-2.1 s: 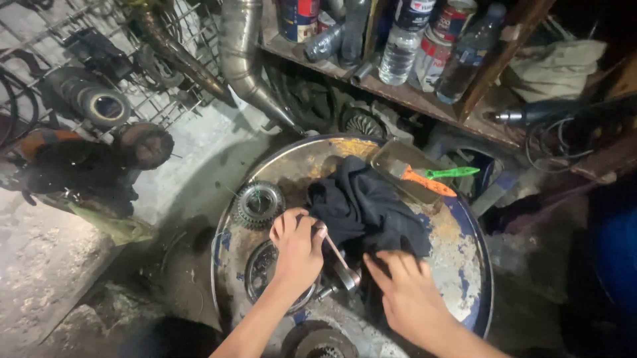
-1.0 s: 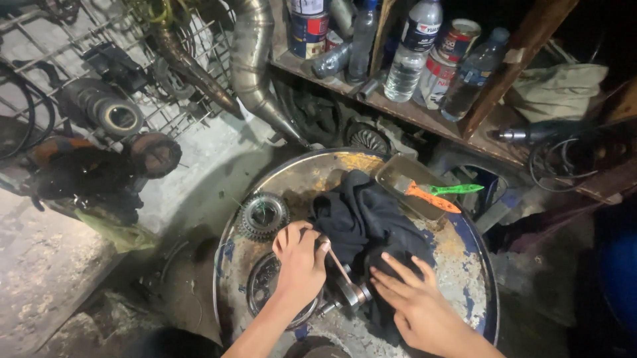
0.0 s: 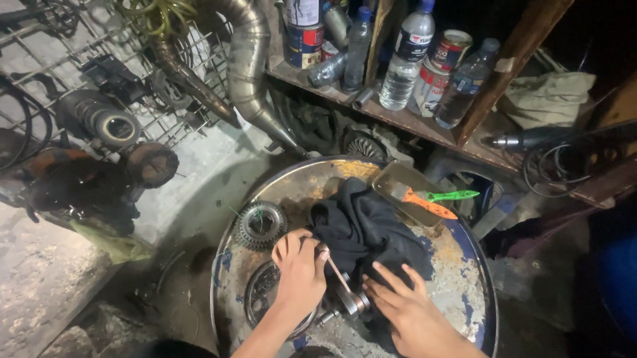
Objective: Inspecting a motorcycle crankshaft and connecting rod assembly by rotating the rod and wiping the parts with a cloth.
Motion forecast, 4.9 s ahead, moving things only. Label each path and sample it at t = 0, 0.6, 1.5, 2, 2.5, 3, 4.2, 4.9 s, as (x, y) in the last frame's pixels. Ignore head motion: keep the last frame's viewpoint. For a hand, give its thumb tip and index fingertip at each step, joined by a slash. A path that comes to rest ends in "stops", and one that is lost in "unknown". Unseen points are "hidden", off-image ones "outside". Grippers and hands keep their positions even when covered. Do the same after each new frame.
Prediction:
left hand: (320, 254)/(319, 252) (320, 254)/(318, 251) (320, 256)/(320, 252) (323, 257)/(320, 253) (326, 259)/(322, 254) (325, 258)/(325, 252) (326, 252)/(325, 229) (317, 302)/(315, 293)
right hand: (396, 319)/(364, 293) (399, 327)/(367, 284) (394, 328)/(366, 288) (396, 304)/(364, 284) (389, 298)/(370, 285) (391, 294)/(371, 284) (391, 298)/(386, 305) (390, 296)/(393, 304)

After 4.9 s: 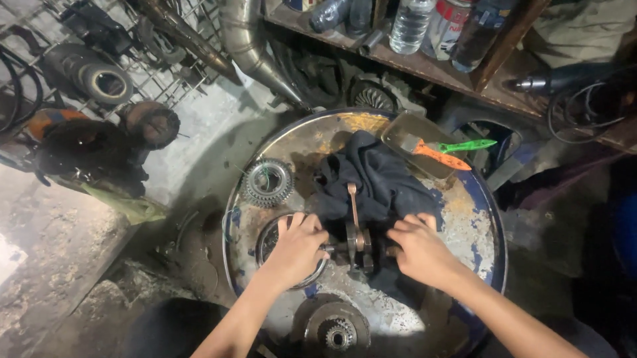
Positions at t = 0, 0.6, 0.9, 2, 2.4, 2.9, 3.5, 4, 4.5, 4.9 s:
left hand: (325, 253)/(323, 246) (325, 260)/(316, 265) (321, 258)/(320, 261) (324, 256)/(322, 255) (315, 260)/(323, 251) (312, 259)/(324, 250) (310, 262)/(325, 255) (310, 261)/(325, 254) (313, 261)/(324, 254) (314, 257)/(324, 256)
right hand: (398, 247)/(401, 254) (391, 254)/(393, 261) (411, 243)/(399, 237) (391, 264)/(383, 251) (397, 262)/(389, 249) (395, 261)/(392, 252) (393, 260)/(392, 250) (401, 259)/(400, 251) (404, 257)/(403, 253) (394, 260)/(392, 253)

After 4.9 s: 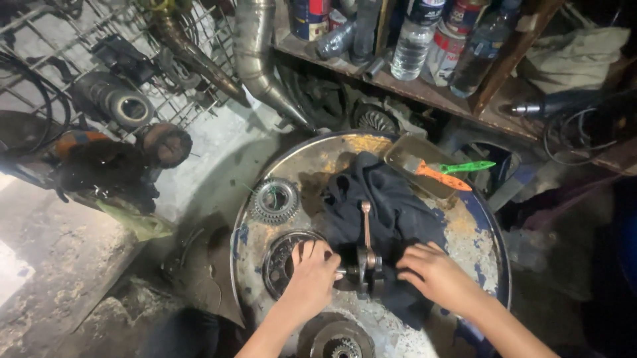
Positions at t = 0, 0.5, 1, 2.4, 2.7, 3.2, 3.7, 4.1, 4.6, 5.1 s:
left hand: (321, 275)/(330, 274) (331, 273)/(331, 270) stops

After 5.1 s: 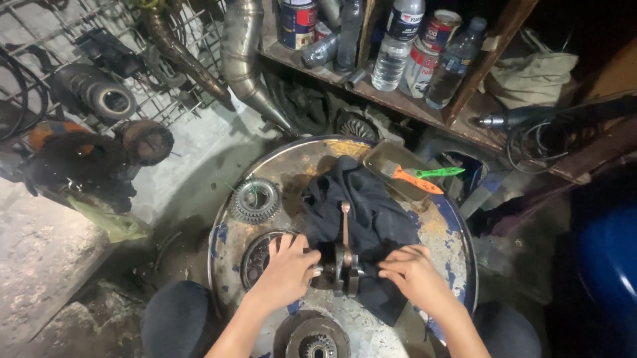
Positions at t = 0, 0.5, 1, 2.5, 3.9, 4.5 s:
left hand: (307, 269)/(311, 271) (307, 269)/(313, 268) (307, 269)/(312, 268) (311, 268)/(314, 267) (316, 270)/(311, 264) (318, 272)/(304, 248)
right hand: (380, 275)/(376, 269) (381, 274)/(377, 269) (377, 274)/(374, 269) (382, 272)/(382, 274) (397, 255)/(388, 255) (351, 288)/(343, 259)

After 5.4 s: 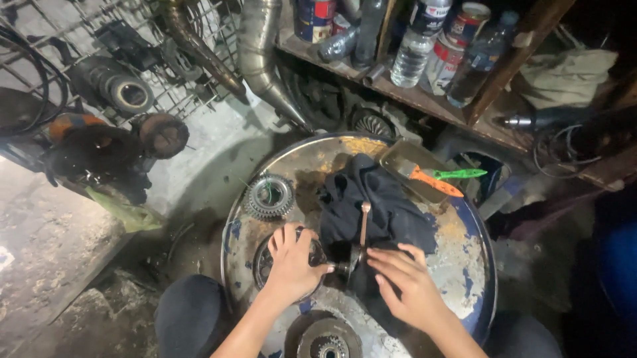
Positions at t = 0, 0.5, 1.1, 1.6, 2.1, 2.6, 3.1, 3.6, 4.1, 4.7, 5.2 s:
left hand: (333, 268)/(315, 243) (333, 270)/(315, 252) (332, 272)/(318, 264) (332, 270)/(318, 262) (331, 269)/(317, 264) (333, 270)/(317, 264) (332, 269)/(321, 259) stops
right hand: (377, 274)/(367, 264) (373, 274)/(368, 250) (371, 278)/(369, 252) (361, 282)/(358, 253) (363, 286)/(361, 255) (368, 285)/(363, 259) (378, 318)/(387, 299) (381, 314)/(383, 275) (387, 292)/(387, 276) (386, 292)/(394, 279) (431, 263)/(432, 262)

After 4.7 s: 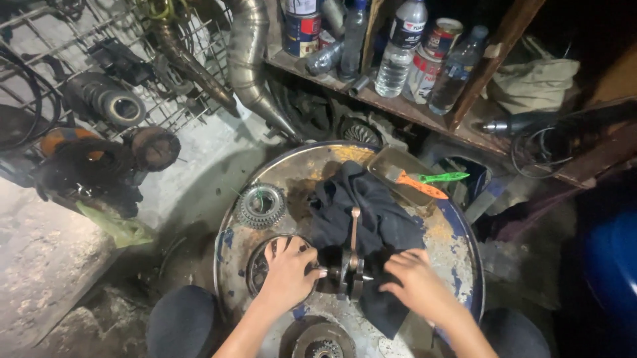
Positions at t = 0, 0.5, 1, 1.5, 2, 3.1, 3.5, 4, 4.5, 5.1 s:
left hand: (323, 274)/(312, 266) (323, 273)/(312, 264) (323, 275)/(312, 265) (314, 271)/(312, 265) (324, 275)/(311, 266) (324, 274)/(310, 269) (323, 275)/(311, 269) (323, 274)/(311, 268) (323, 275)/(311, 268) (349, 263)/(338, 236)
right hand: (378, 294)/(386, 281) (418, 262)/(420, 261) (395, 269)/(386, 270) (367, 293)/(365, 273) (377, 294)/(371, 281) (380, 280)/(371, 286) (388, 279)/(372, 286) (376, 286)/(374, 297) (377, 289)/(374, 295) (374, 287)/(369, 281)

